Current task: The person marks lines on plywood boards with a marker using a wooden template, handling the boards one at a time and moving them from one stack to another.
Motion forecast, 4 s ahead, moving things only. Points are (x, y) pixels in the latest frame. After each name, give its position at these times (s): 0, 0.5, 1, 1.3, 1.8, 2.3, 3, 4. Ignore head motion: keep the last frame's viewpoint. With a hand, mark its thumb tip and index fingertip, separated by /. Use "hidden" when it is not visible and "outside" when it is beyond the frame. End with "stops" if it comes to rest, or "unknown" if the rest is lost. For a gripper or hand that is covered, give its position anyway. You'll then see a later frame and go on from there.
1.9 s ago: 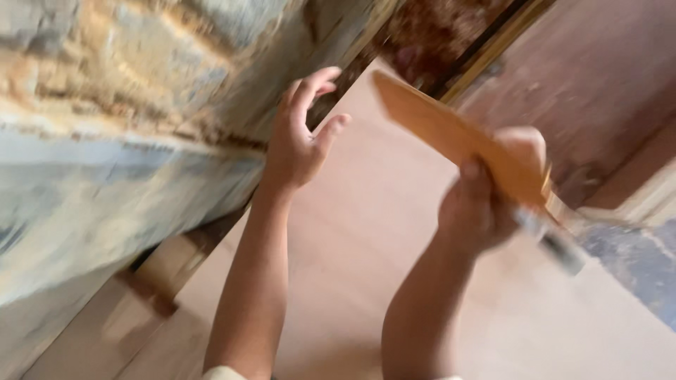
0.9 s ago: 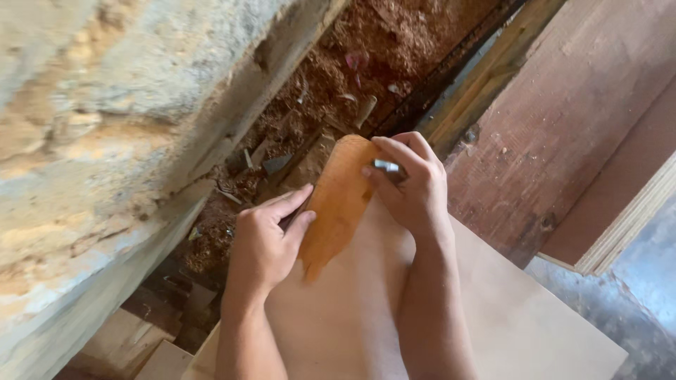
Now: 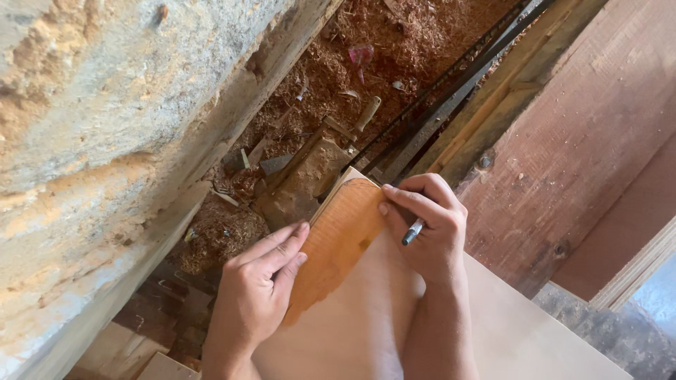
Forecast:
marker with black cap: (413, 231) (416, 230) (421, 224) (419, 224) (420, 223) (420, 223) (440, 219) (445, 217)
left hand: (301, 254)/(305, 226) (301, 252)/(305, 225) (276, 287)/(281, 254) (277, 284)/(283, 256) (274, 283)/(283, 256) (275, 282)/(283, 257) (273, 282)/(282, 257) (261, 286)/(282, 259)
right hand: (384, 203)/(387, 186) (386, 203)/(387, 188) (385, 201)/(386, 188) (383, 202)/(385, 187) (384, 204)/(385, 188) (384, 203)/(385, 187) (396, 206)/(398, 198) (396, 205)/(397, 197)

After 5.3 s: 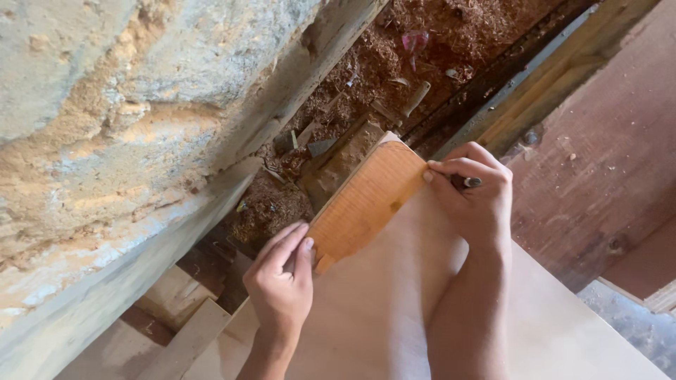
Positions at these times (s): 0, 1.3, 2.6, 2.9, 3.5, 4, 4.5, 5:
orange wooden template: (365, 203) (365, 202) (377, 190) (378, 192) (377, 193) (380, 192) (361, 322) (324, 303)
marker with black cap: (469, 183) (461, 180) (465, 99) (439, 87) (433, 90) (608, 194) outside outside
pinkish plywood board with handle slot: (391, 317) (391, 317) (391, 317) (391, 317) (391, 317) (391, 317) (391, 317) (392, 298)
left hand: (305, 238)/(303, 222) (312, 237)/(305, 222) (383, 169)/(361, 167) (384, 169)/(363, 165) (382, 169)/(361, 164) (387, 171)/(365, 162) (393, 323)/(355, 288) (362, 305)/(316, 281)
right hand: (432, 172)/(433, 163) (430, 172)/(433, 164) (407, 128)/(404, 128) (388, 127)/(390, 127) (379, 133)/(382, 131) (528, 203)/(527, 207) outside outside

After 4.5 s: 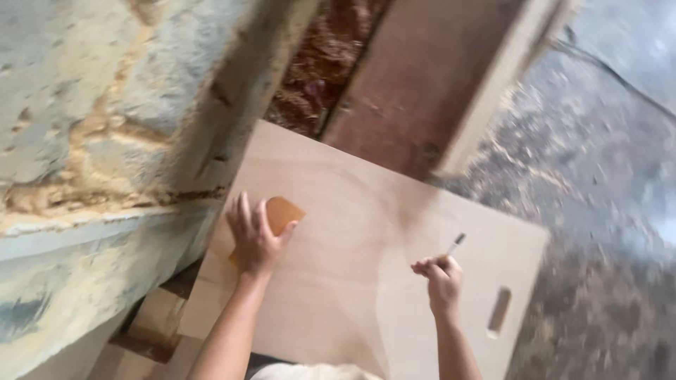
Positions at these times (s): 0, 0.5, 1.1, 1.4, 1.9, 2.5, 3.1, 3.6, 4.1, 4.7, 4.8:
orange wooden template: (270, 223) (256, 234) (242, 262) (316, 288) (494, 202) outside outside outside outside outside outside
marker with black cap: (452, 248) (529, 335) (551, 334) (623, 344) outside outside outside outside outside outside outside
pinkish plywood board with handle slot: (359, 269) (333, 251) (353, 256) (398, 253) (522, 215) outside outside outside outside outside outside
left hand: (294, 220)/(258, 199) (283, 229)/(246, 220) (260, 228)/(226, 245) (339, 259)/(306, 267) (517, 186)/(482, 183) outside outside outside outside outside outside
right hand: (428, 264)/(426, 263) (530, 324)/(523, 327) (549, 327)/(535, 325) (631, 335)/(611, 330) outside outside outside outside outside outside outside

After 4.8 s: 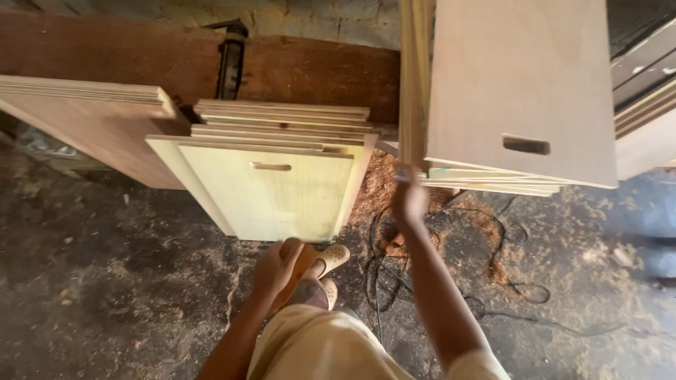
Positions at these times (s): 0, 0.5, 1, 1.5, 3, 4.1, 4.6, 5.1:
orange wooden template: (296, 269) (218, 377) outside outside outside outside outside outside
marker with black cap: (393, 223) (317, 200) (235, 279) hidden hidden outside outside outside
pale yellow plywood board with handle slot: (270, 195) (246, 227) (192, 281) (37, 311) outside outside stops
left hand: (301, 247)/(288, 258) (197, 337)/(208, 351) (127, 376)/(147, 377) outside outside outside outside outside
right hand: (410, 176)/(398, 166) (325, 203)/(328, 188) (243, 282)/(251, 273) outside outside outside outside outside

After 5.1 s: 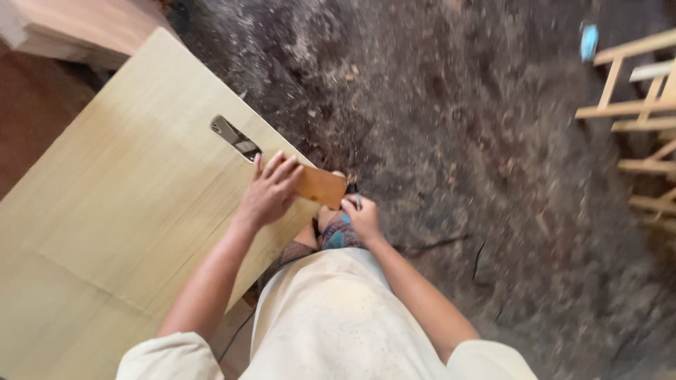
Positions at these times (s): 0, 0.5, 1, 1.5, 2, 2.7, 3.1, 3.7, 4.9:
orange wooden template: (312, 185) (307, 180) (299, 177) (296, 173) (297, 175) (297, 174) stops
marker with black cap: (356, 197) (346, 198) (339, 221) (333, 221) (327, 227) (319, 228) stops
left hand: (295, 195)/(300, 167) (296, 174)/(305, 149) (292, 165)/(298, 145) (292, 160)/(295, 144) (289, 157)/(295, 146) (288, 156)/(295, 146) (289, 156)/(294, 146) (288, 158)/(289, 135) (285, 160)/(280, 142)
right hand: (344, 202)/(345, 200) (328, 201)/(334, 196) (321, 208)/(331, 204) (317, 207)/(326, 204) (312, 212)/(322, 207) stops

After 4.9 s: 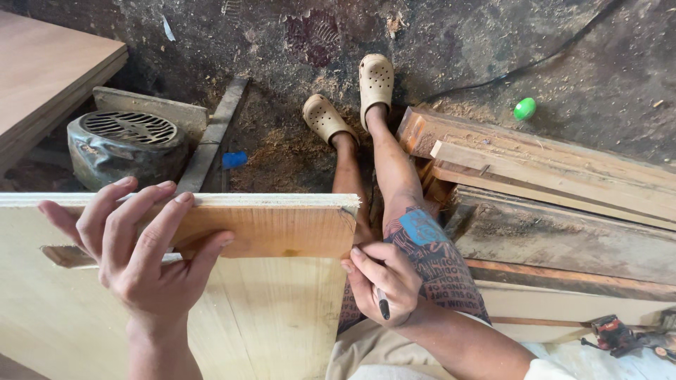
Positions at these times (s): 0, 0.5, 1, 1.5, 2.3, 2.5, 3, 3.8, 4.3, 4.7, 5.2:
orange wooden template: (266, 231) (270, 232) (266, 230) (266, 231) (255, 271) (226, 352) outside outside outside stops
marker with black cap: (381, 302) (434, 279) (423, 269) (463, 289) (358, 247) (222, 247) outside (8, 191) (5, 199) (5, 205) outside
left hand: (234, 226)/(195, 202) (238, 225)/(197, 203) (232, 222)/(197, 202) (231, 224)/(196, 204) (329, 279)/(264, 240) outside/(210, 311) outside outside outside outside outside
right hand: (347, 257)/(354, 251) (409, 256)/(387, 235) (395, 248)/(386, 229) (419, 257)/(415, 250) (321, 240)/(300, 229) (209, 260)/(172, 246) outside (34, 199)/outside (30, 199)/outside (29, 197)/outside (16, 200)/outside

